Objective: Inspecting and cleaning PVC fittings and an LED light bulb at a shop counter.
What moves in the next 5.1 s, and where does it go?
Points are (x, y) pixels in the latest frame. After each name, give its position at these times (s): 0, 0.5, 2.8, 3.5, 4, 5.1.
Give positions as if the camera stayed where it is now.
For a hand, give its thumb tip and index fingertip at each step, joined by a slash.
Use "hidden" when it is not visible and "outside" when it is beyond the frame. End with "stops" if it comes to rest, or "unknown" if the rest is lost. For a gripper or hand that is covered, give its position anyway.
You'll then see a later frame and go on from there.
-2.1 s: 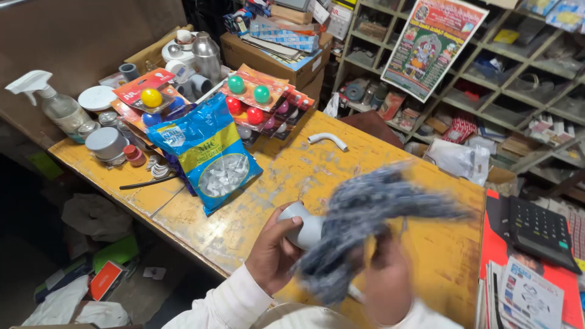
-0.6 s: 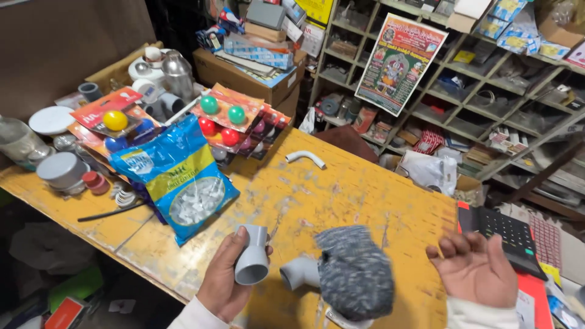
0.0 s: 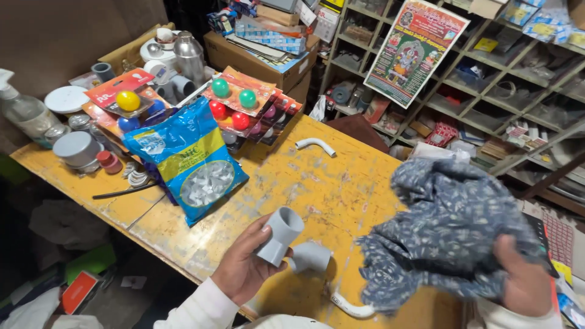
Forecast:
blue floral cloth: (448, 233) (324, 273) hidden (355, 232) (270, 197) (298, 239)
grey PVC elbow fitting: (279, 236) (310, 267) (237, 192) (257, 191) hidden (268, 244)
left hand: (264, 228)/(278, 214) (313, 240)/(317, 242) (207, 154)/(233, 169) (245, 179)/(252, 167) (260, 201)/(262, 182) (282, 251)/(284, 231)
right hand: (494, 248)/(484, 236) (324, 301)/(304, 268) unknown

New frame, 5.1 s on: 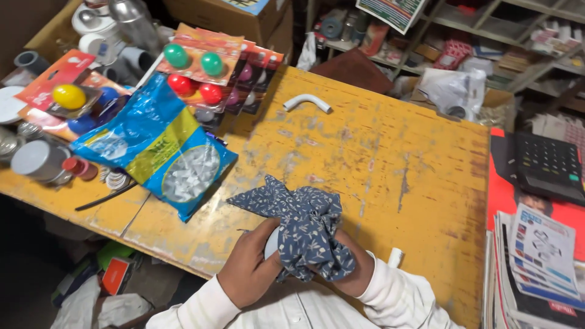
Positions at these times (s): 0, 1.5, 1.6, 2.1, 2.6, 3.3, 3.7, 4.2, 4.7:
blue floral cloth: (306, 228) (310, 229) (311, 230) (307, 233) (304, 237) (305, 242) (303, 243) (306, 249) (319, 219)
grey PVC elbow fitting: (272, 244) (271, 256) (269, 255) (258, 267) (255, 273) (257, 270) (258, 265) (288, 229) (238, 173)
left hand: (289, 251)/(288, 225) (291, 226)/(306, 235) (290, 226)/(306, 233) (280, 231)/(298, 232) (277, 233)/(292, 238) (283, 235)/(298, 240) (284, 235)/(295, 242) (292, 229)/(291, 220) (222, 138)/(255, 158)
right hand: (310, 266)/(305, 236) (304, 270)/(295, 247) (309, 270)/(299, 244) (315, 269)/(303, 248) (314, 271)/(301, 249) (306, 280)/(296, 249) (294, 282)/(289, 249) (287, 271)/(284, 242) (315, 208)/(327, 189)

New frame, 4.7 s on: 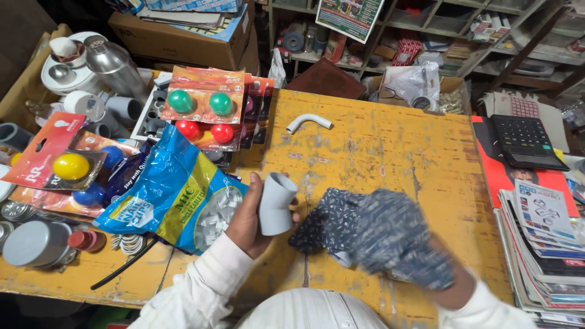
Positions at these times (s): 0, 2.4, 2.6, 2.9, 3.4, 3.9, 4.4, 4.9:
blue floral cloth: (375, 233) hidden hidden (323, 219) (339, 253) (384, 271) (402, 261) (379, 248)
grey PVC elbow fitting: (276, 204) (253, 161) stops
grey PVC elbow fitting: (343, 258) (344, 236) (339, 231) (337, 229) (331, 224) (387, 265) (361, 251) (394, 218)
left hand: (251, 172)/(286, 185) (346, 230)/(336, 216) (345, 215)/(344, 216) (331, 205)/(341, 198) (333, 211)/(322, 216) (383, 258)/(361, 218) (350, 246)/(330, 223) (403, 229)/(375, 203)

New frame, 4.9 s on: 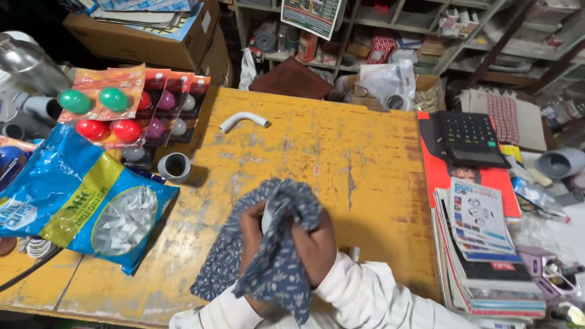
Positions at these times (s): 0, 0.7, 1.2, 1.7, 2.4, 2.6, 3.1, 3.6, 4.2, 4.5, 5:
blue floral cloth: (270, 247) (307, 263) (268, 271) (277, 213) (247, 244) (247, 226) (236, 208) (257, 206) (243, 204) (275, 223) (250, 230)
grey PVC elbow fitting: (270, 216) (272, 245) (286, 251) (223, 202) (220, 230) (219, 237) (226, 222) (234, 207) (213, 207) (203, 207) (200, 194)
left hand: (293, 227)/(269, 200) (266, 223)/(275, 222) (283, 260)/(279, 235) (205, 197)/(225, 194) (205, 232)/(215, 217) (212, 229)/(221, 219) (218, 220)/(234, 213) (231, 208)/(242, 199) (215, 191)/(238, 192) (207, 197)/(205, 183) (196, 184)/(207, 186)
right hand: (289, 221)/(284, 200) (309, 265)/(297, 240) (287, 272)/(272, 259) (281, 212)/(290, 197) (250, 273)/(247, 263) (232, 266)/(229, 237) (231, 249)/(226, 223) (243, 220)/(243, 200) (227, 208)/(230, 193) (247, 185)/(254, 177) (215, 204)/(213, 171)

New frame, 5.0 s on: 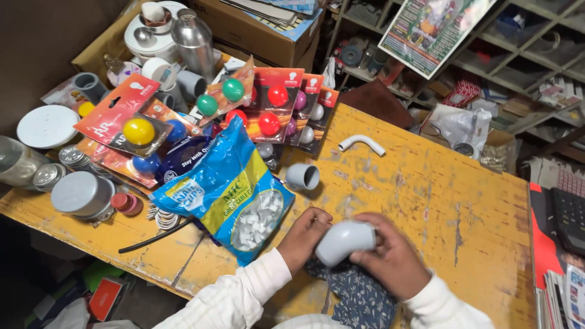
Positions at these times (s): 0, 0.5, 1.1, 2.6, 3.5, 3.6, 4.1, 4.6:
blue floral cloth: (358, 292) (358, 292) (358, 292) (358, 292) (358, 292) (358, 292) (358, 292) (385, 269)
grey PVC elbow fitting: (346, 241) (319, 168) (299, 159) (308, 152) stops
blue and black LED bulb box: hidden hidden hidden hidden hidden (549, 255) outside outside
left hand: (326, 222)/(329, 223) (303, 246)/(299, 247) (308, 257)/(301, 255) (347, 279)/(338, 257) (326, 277)/(316, 259) (321, 273)/(310, 258) (333, 299)/(350, 283) outside
right hand: (356, 255)/(358, 218) (322, 176)/(325, 154) (304, 170)/(303, 146) outside unknown

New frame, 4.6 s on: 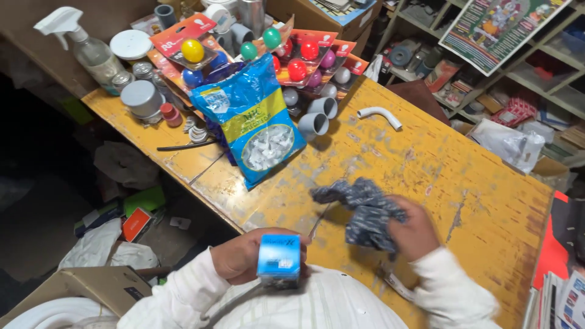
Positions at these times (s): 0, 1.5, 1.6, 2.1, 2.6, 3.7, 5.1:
blue floral cloth: (366, 212) (379, 208) (335, 223) (380, 210) (388, 267) (357, 205) (393, 203)
blue and black LED bulb box: (280, 260) (317, 221) (312, 237) (325, 221) (339, 228) (342, 187) (335, 189)
left hand: (253, 234)/(304, 238) (301, 196)/(324, 199) (310, 195)/(336, 194) (318, 197)/(336, 197) (327, 205)/(340, 202) (347, 180)/(356, 170) (327, 174)/(334, 169)
right hand: (387, 224)/(380, 203) (390, 218)/(386, 198) (379, 239)/(371, 212) (393, 218)/(396, 200) (408, 271)/(406, 250) (370, 213)/(381, 194) (412, 193)/(413, 180)

